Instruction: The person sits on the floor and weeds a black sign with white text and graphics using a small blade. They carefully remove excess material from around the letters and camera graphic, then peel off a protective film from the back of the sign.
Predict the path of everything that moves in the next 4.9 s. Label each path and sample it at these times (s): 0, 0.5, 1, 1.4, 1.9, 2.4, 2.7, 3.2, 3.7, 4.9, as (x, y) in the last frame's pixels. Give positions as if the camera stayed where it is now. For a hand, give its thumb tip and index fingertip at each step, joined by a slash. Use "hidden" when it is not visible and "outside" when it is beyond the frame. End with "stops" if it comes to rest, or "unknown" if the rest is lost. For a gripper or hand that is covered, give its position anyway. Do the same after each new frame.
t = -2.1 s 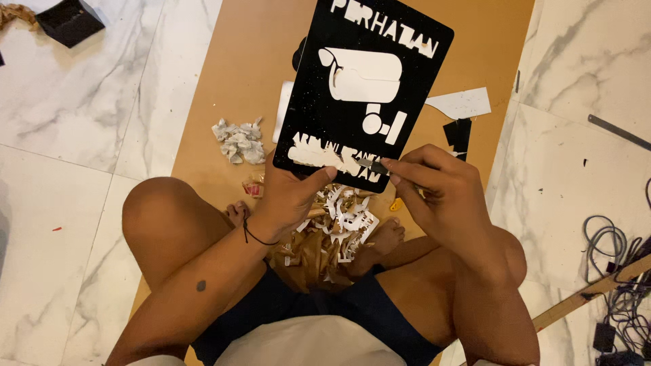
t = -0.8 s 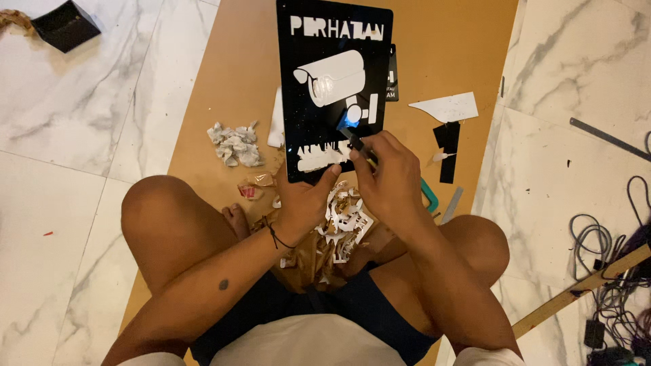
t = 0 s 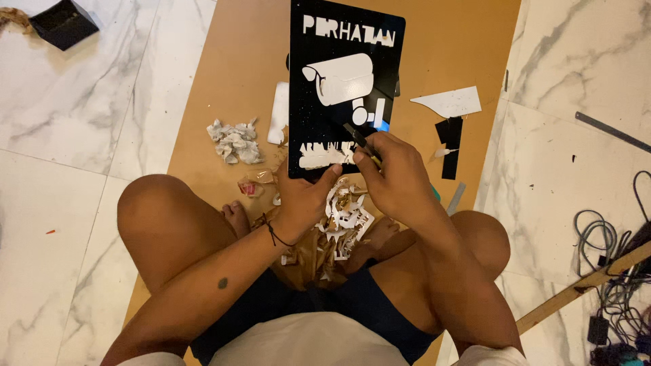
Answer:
black utility knife: (364, 145) (365, 146) (366, 146) (372, 146) (362, 143) (367, 145) (368, 146) (367, 149) (367, 153) (396, 151)
strip of white excess material: (328, 157) (327, 156) (327, 154) (326, 155) (329, 158) (328, 158) (330, 158) (330, 158) (331, 158) (364, 156)
left hand: (337, 165)/(325, 148) (338, 164)/(326, 149) (339, 164)/(327, 147) (337, 163)/(325, 147) (338, 166)/(329, 149) (337, 166)/(325, 148) (340, 166)/(329, 151) (340, 164)/(332, 157) (344, 164)/(339, 163) (338, 158)/(330, 154)
right hand: (361, 151)/(361, 156) (359, 153)/(359, 157) (358, 154)/(351, 158) (350, 157)/(352, 157) (343, 154)/(348, 142) (346, 155)/(352, 142) (344, 156)/(347, 143) (342, 159)/(346, 146) (339, 160)/(345, 147) (360, 162)/(366, 147)

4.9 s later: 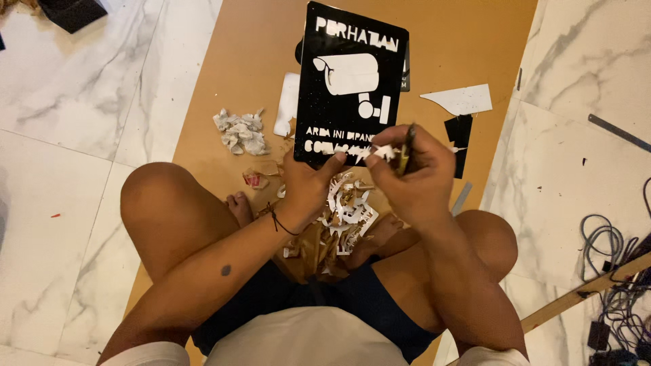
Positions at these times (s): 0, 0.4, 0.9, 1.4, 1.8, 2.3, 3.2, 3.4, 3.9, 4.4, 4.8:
large black CCTV warning sign: (352, 88) (353, 86) (341, 70) (339, 82) (343, 83) (347, 86) (346, 93) (344, 92) (348, 95) (355, 104) (349, 95)
black utility knife: (407, 148) (480, 113) (433, 129) (441, 124) (356, 183) (350, 181) (360, 174) (357, 177) (349, 183) (368, 166) (379, 182)
strip of white excess material: (374, 153) (429, 119) hidden hidden hidden hidden hidden hidden hidden hidden hidden
left hand: (347, 153)/(339, 149) (343, 156)/(333, 143) (338, 152)/(331, 135) (299, 130)/(325, 123) (305, 140)/(329, 138) (305, 147)/(325, 144) (305, 143)/(324, 151) (303, 142)/(319, 152) (306, 144)/(324, 151) (314, 144)/(335, 148) (309, 144)/(330, 151)
right hand: (369, 158)/(377, 144) (430, 126)/(435, 118) (404, 134)/(403, 116) (413, 121)/(419, 106) (343, 180)/(339, 171) (351, 168)/(344, 166) (350, 177)/(346, 164) (350, 173)/(345, 168) (355, 164)/(349, 167) (367, 163)/(361, 156) (356, 185)/(358, 187)

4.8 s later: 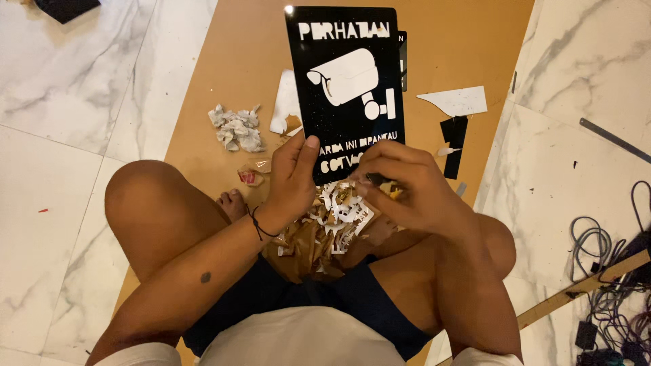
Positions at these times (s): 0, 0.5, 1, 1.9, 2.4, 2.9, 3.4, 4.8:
large black CCTV warning sign: (349, 91) (314, 61) (283, 50) (280, 51) (281, 51) (277, 48) (267, 46) (283, 46)
black utility knife: (378, 179) (393, 156) (372, 162) (359, 165) (359, 164) (363, 167) (388, 162) (362, 158)
left hand: (307, 140)/(328, 148) (322, 143)/(309, 112) (323, 141)/(280, 109) (321, 134)/(269, 101) (328, 135)/(271, 96) (333, 140)/(270, 94) (321, 137)/(265, 99) (326, 146)/(288, 107)
right hand: (355, 181)/(357, 184) (380, 152)/(374, 144) (367, 155)/(355, 143) (355, 157)/(341, 149) (360, 160)/(344, 153) (361, 161)/(347, 154) (367, 159)/(369, 136) (361, 152)/(348, 151)

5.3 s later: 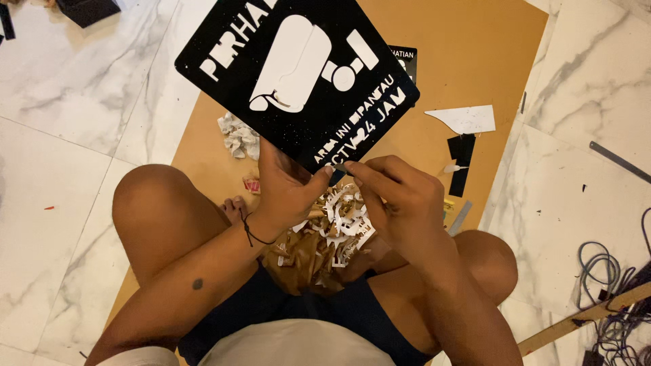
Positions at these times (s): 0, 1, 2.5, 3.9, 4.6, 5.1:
large black CCTV warning sign: (300, 65) (305, 66) (283, 73) (285, 73) (294, 81) (277, 71)
black utility knife: (364, 179) (396, 180) (375, 170) (372, 172) (370, 172) (390, 163)
left hand: (331, 163)/(299, 125) (337, 174)/(304, 119) (328, 146)/(310, 127) (324, 147)/(304, 125) (329, 154)/(312, 133) (318, 147)/(295, 124)
right hand: (363, 173)/(348, 172) (381, 171)/(374, 166) (365, 161)/(356, 150) (360, 160)/(352, 151) (354, 160)/(348, 150) (375, 158)/(370, 143)

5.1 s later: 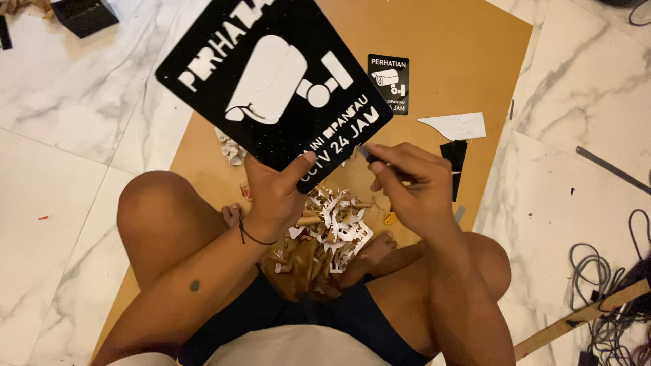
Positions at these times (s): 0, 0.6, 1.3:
black utility knife: (388, 168) (420, 150) (403, 153)
right hand: (373, 163)/(368, 148) (419, 148)/(416, 127) (399, 149)/(394, 129)

